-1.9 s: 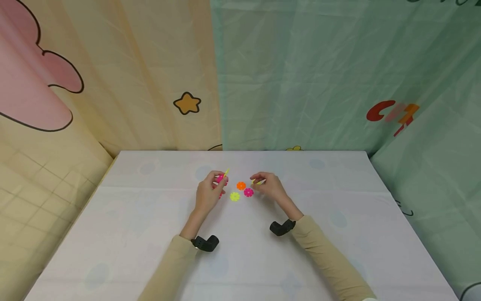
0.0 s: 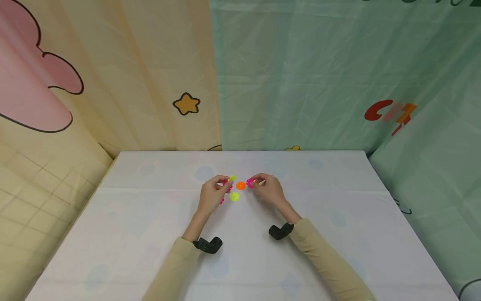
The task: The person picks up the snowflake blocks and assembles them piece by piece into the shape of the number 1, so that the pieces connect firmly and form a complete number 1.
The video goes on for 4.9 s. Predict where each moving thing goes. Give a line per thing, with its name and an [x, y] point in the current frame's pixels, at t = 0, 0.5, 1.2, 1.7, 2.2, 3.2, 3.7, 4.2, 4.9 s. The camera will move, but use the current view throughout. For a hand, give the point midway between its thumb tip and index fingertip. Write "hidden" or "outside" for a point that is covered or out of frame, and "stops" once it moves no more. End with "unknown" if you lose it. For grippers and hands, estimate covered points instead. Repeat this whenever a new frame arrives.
pink and orange snowflake block chain: [227, 189] [229, 190] [235, 191] [240, 191] [241, 189] [235, 184] [234, 184] [234, 194] [233, 193]
yellow snowflake block: [232, 179] [236, 179] [242, 180] [244, 180] [244, 179] [243, 176] [242, 177] stops
pink snowflake block: [250, 181] [252, 176] [249, 172] [248, 173] [249, 172] [248, 171] stops
left hand: [230, 181] [233, 182] [239, 184] [241, 184] [243, 182] [242, 179] stops
right hand: [251, 183] [252, 175] stops

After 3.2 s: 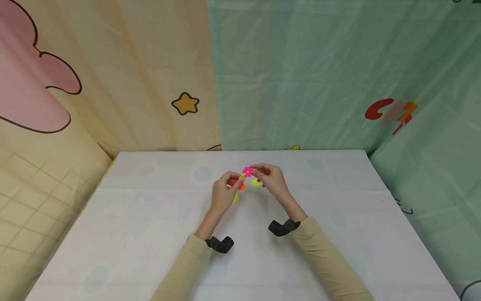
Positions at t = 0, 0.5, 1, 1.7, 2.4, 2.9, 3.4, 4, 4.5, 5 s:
pink and orange snowflake block chain: [234, 184] [234, 184] [233, 195] [232, 194] [227, 196] [219, 201] [222, 200] [225, 201] [228, 201] [230, 201]
yellow snowflake block: [242, 176] [241, 177] [240, 180] [240, 180] [233, 174] [229, 173] [231, 175] [235, 177] hidden hidden
pink snowflake block: [247, 171] [247, 172] [245, 173] [244, 173] [238, 169] [236, 167] [237, 168] [239, 169] [240, 170] [242, 167]
yellow snowflake block: [256, 182] [256, 182] [256, 182] [256, 182] [256, 182] [256, 182] [254, 181] [255, 180] [255, 179] [255, 168]
left hand: [242, 179] [240, 178] [242, 177] [243, 177] [237, 173] [235, 170] [235, 170] [236, 171] [238, 173] [240, 170]
right hand: [250, 169] [250, 170] [249, 171] [249, 172] [256, 170] [257, 179] [254, 182] [254, 179] [253, 175] [254, 163]

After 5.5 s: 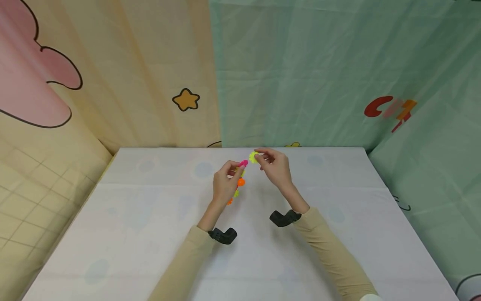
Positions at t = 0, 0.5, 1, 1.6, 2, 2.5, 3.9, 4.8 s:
pink and orange snowflake block chain: [232, 199] [231, 201] hidden hidden hidden hidden [223, 199] [216, 197]
pink snowflake block: [244, 163] [246, 166] [244, 167] [243, 168] [241, 168] [240, 170] [228, 166] [220, 166]
yellow snowflake block: [253, 157] [250, 158] [249, 159] [247, 162] [247, 162] [245, 163] [234, 160] [226, 160]
left hand: [242, 167] [244, 169] [242, 169] [241, 170] [241, 169] [242, 170] [232, 165] [225, 163]
right hand: [253, 153] [250, 154] [248, 156] [246, 159] [246, 158] [246, 162] [248, 163] [242, 174]

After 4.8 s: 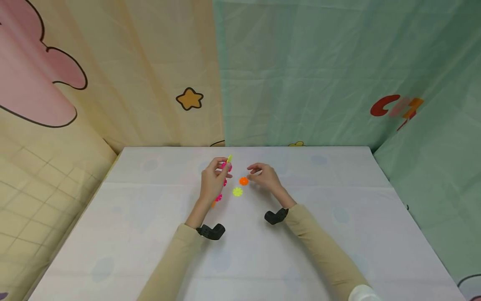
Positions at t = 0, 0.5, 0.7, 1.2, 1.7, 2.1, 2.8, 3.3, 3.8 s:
pink and orange snowflake block chain: [219, 196] [224, 183] hidden hidden hidden hidden hidden hidden hidden
pink snowflake block: [224, 166] [226, 167] [228, 167] [228, 167] [230, 170] [231, 172] [238, 178] stops
yellow snowflake block: [229, 160] [231, 160] [232, 161] [234, 161] [235, 163] [236, 166] [241, 170] stops
orange snowflake block: [244, 181] [243, 181] [244, 181] [246, 180] [249, 175] [250, 169] [249, 163] stops
left hand: [228, 162] [229, 163] [230, 164] [231, 164] [232, 167] [233, 168] [239, 173] stops
right hand: [246, 174] [243, 179] [242, 182] [244, 179] [248, 175] [249, 168] [248, 161] stops

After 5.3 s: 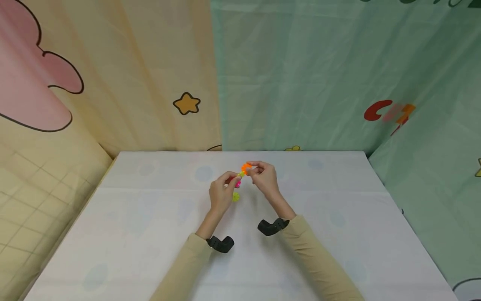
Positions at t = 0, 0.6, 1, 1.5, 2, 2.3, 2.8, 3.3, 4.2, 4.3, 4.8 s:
pink snowflake block: [238, 183] [240, 183] [239, 182] [230, 180] [224, 179] hidden hidden hidden hidden hidden hidden
yellow snowflake block: [242, 175] [243, 175] [242, 173] [237, 174] [229, 173] [225, 173] [222, 171] [222, 172] [228, 179] [229, 179] [232, 182]
orange snowflake block: [247, 168] [248, 169] [247, 168] [242, 169] [236, 168] [231, 168] [227, 165] [227, 166] [233, 171] [234, 172] [236, 174]
yellow snowflake block: [236, 197] [236, 197] [236, 197] [236, 197] [236, 197] [236, 197] [234, 196] [235, 196] [243, 179] [244, 177] [246, 170]
left hand: [239, 177] [241, 177] [240, 176] [238, 173] [231, 172] [228, 172] [225, 170] [224, 168] [230, 175] [231, 176] [234, 177]
right hand: [246, 167] [247, 168] [246, 167] [243, 166] [241, 172] [238, 182] [232, 197] [233, 197] [242, 177] [242, 174] [245, 166]

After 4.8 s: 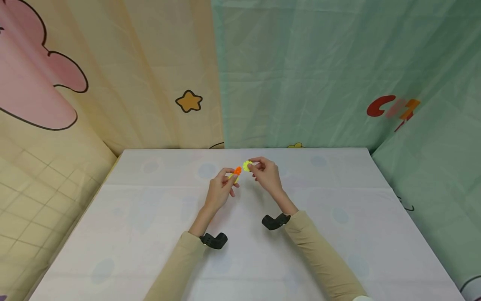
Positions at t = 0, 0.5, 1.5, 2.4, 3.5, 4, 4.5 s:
yellow snowflake block: [234, 179] [235, 179] [239, 178] [241, 177] [253, 175] stops
orange snowflake block: [238, 171] [241, 172] [244, 173] [247, 173] [255, 169] [252, 170] [251, 173]
left hand: [236, 174] [238, 175] [243, 175] [245, 176] [246, 189] [245, 188] [249, 193]

